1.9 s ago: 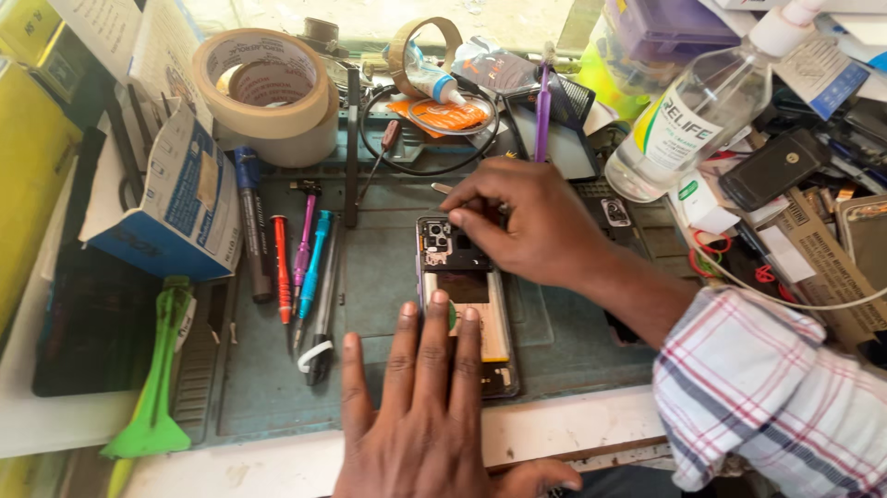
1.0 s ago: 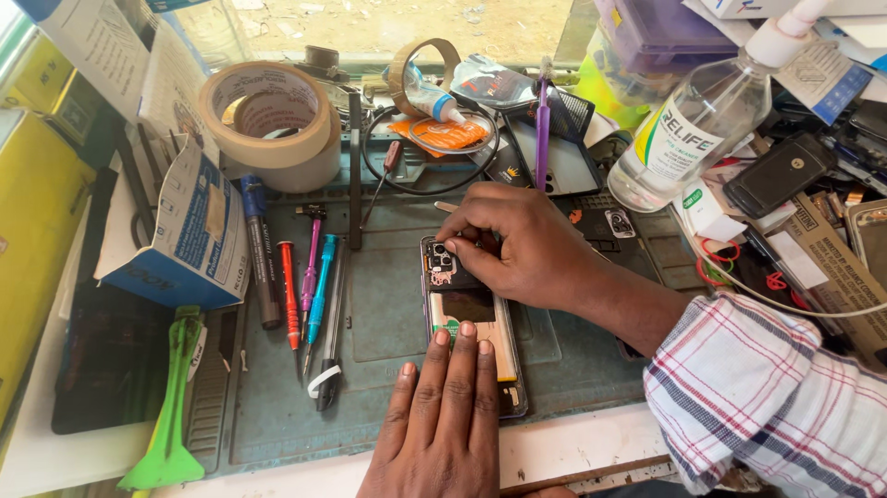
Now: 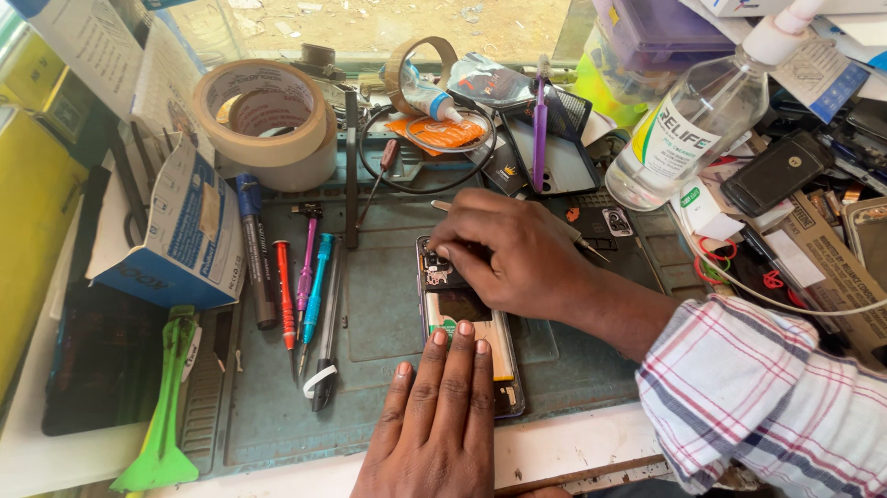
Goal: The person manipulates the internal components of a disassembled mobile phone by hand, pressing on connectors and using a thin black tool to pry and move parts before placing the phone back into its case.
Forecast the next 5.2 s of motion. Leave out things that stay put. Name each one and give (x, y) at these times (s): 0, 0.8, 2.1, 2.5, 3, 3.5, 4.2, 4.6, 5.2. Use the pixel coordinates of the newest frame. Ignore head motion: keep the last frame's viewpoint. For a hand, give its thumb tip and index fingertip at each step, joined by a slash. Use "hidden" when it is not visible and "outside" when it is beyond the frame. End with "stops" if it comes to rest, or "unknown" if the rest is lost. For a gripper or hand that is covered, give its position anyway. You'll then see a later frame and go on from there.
small thin black tool: (432, 252) (431, 249) (432, 271) (433, 277) (432, 286) (435, 282) (435, 283) (440, 230) (433, 249)
left hand: (539, 447)/(471, 344) (535, 447)/(468, 343) (535, 446)/(469, 346) (514, 427)/(470, 344) (547, 459)/(469, 347) (546, 457)/(470, 345) (549, 461)/(470, 344) (541, 451)/(470, 346) (529, 437)/(471, 346)
right hand: (444, 250)/(440, 244) (439, 250)/(438, 244) (441, 271)/(441, 267) (445, 277)/(440, 272) (447, 287)/(439, 278) (447, 282)/(444, 275) (449, 284)/(441, 275) (451, 230)/(447, 224) (442, 249)/(439, 243)

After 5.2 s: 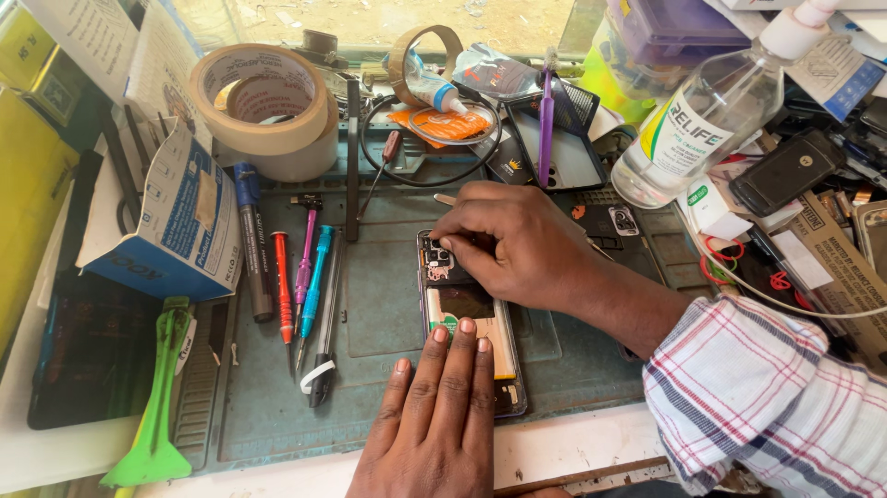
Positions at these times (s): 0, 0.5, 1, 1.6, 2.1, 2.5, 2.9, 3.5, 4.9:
left hand: (530, 437)/(473, 342) (543, 454)/(474, 343) (538, 446)/(471, 341) (545, 455)/(471, 340) (537, 444)/(471, 341) (525, 431)/(470, 338) (538, 448)/(472, 343) (546, 454)/(472, 341) (479, 406)/(474, 344)

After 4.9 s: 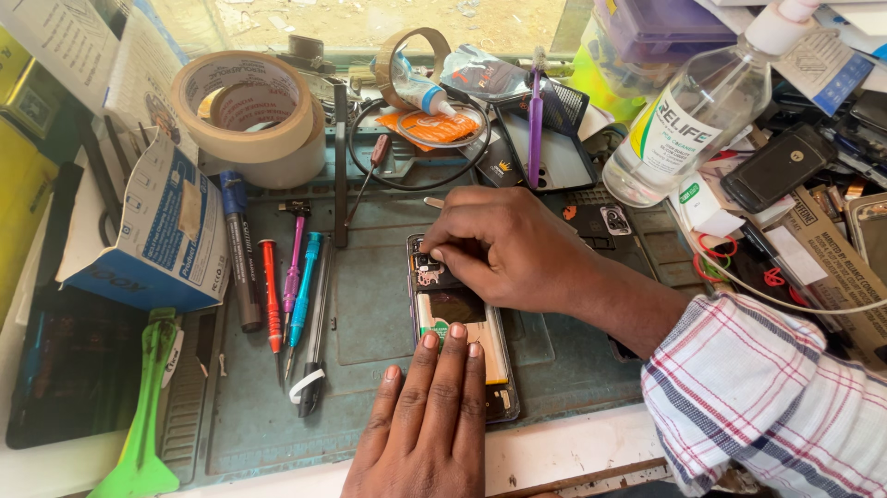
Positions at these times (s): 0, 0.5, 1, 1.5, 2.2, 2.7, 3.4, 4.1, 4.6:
small thin black tool: (428, 255) (428, 241) (425, 250) (415, 411) (439, 253) (428, 280) (425, 291) (426, 280) (425, 295)
left hand: (471, 410)/(466, 347) (482, 418)/(463, 348) (550, 488)/(473, 356) (439, 440)/(399, 396) (473, 453)/(381, 364) outside/(423, 350) outside/(421, 355) stops
right hand: (439, 255)/(434, 247) (435, 242)/(434, 234) (437, 252)/(431, 243) (439, 411)/(428, 408) (452, 255)/(446, 244) (439, 283)/(430, 271) (443, 290)/(432, 285) (438, 282)/(430, 273) (443, 296)/(427, 291)

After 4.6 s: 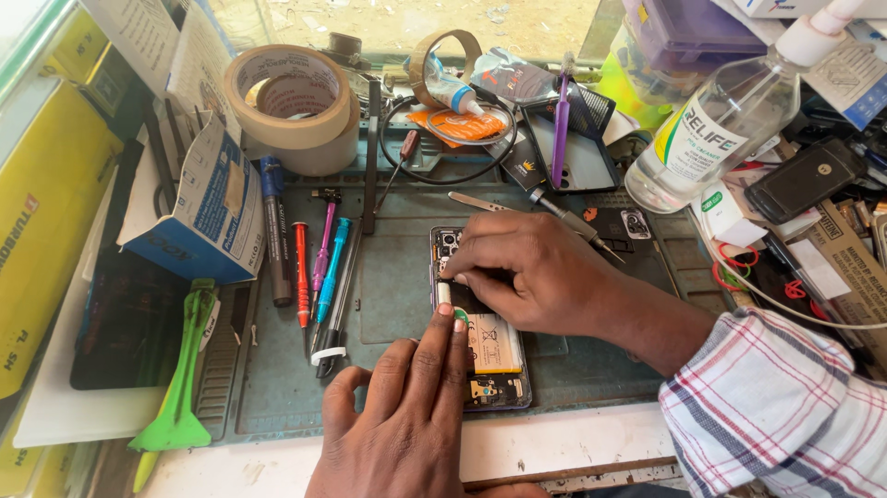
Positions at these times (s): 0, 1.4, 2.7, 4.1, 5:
left hand: (533, 475)/(444, 337) (531, 457)/(443, 322) (534, 460)/(443, 322) stops

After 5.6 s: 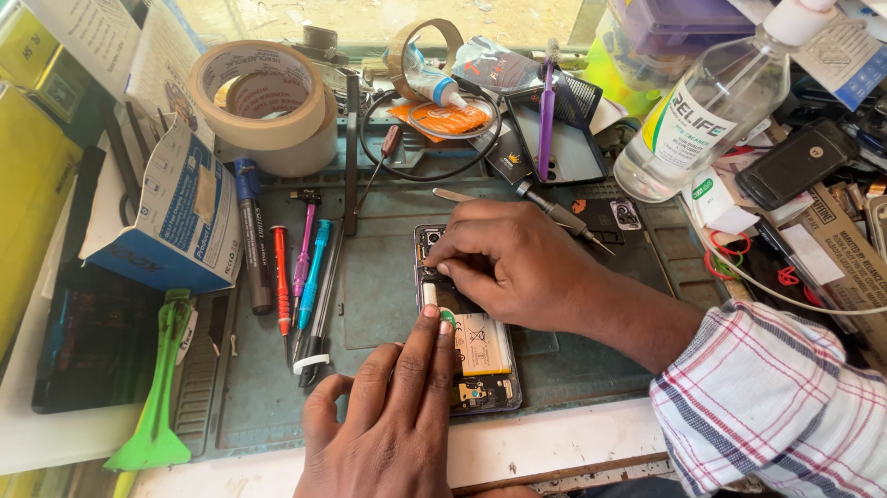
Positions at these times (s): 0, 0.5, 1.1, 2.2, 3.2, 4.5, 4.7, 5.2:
small thin black tool: (434, 268) (433, 280) (432, 276) (433, 276) (427, 266) (421, 261) (424, 264) (439, 200)
left hand: (524, 465)/(431, 326) (521, 461)/(427, 324) (522, 463)/(428, 327) (521, 463)/(431, 328) (526, 470)/(427, 328) (523, 484)/(428, 339) stops
right hand: (446, 269)/(438, 263) (447, 281)/(434, 277) (444, 277)/(431, 273) (449, 277)/(438, 269) (438, 267)/(433, 259) (432, 269)/(426, 256) (435, 269)/(432, 260) (456, 207)/(448, 194)

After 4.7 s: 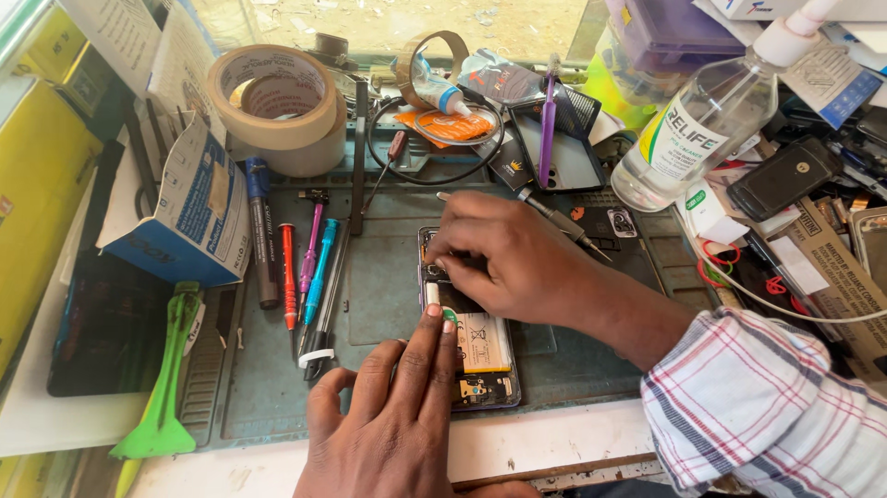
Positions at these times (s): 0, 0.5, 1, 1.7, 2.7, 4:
small thin black tool: (432, 261) (450, 200) (447, 324) (442, 265) (435, 290) (431, 276)
left hand: (526, 483)/(432, 336) (527, 480)/(435, 337) (496, 451)/(419, 366) (500, 446)/(406, 325) (523, 493)/(433, 343) (521, 490)/(439, 349)
right hand: (443, 267)/(440, 258) (466, 208)/(458, 195) (464, 325)/(453, 317) (456, 265)/(456, 252) (448, 295)/(442, 285) (445, 282)/(439, 271)

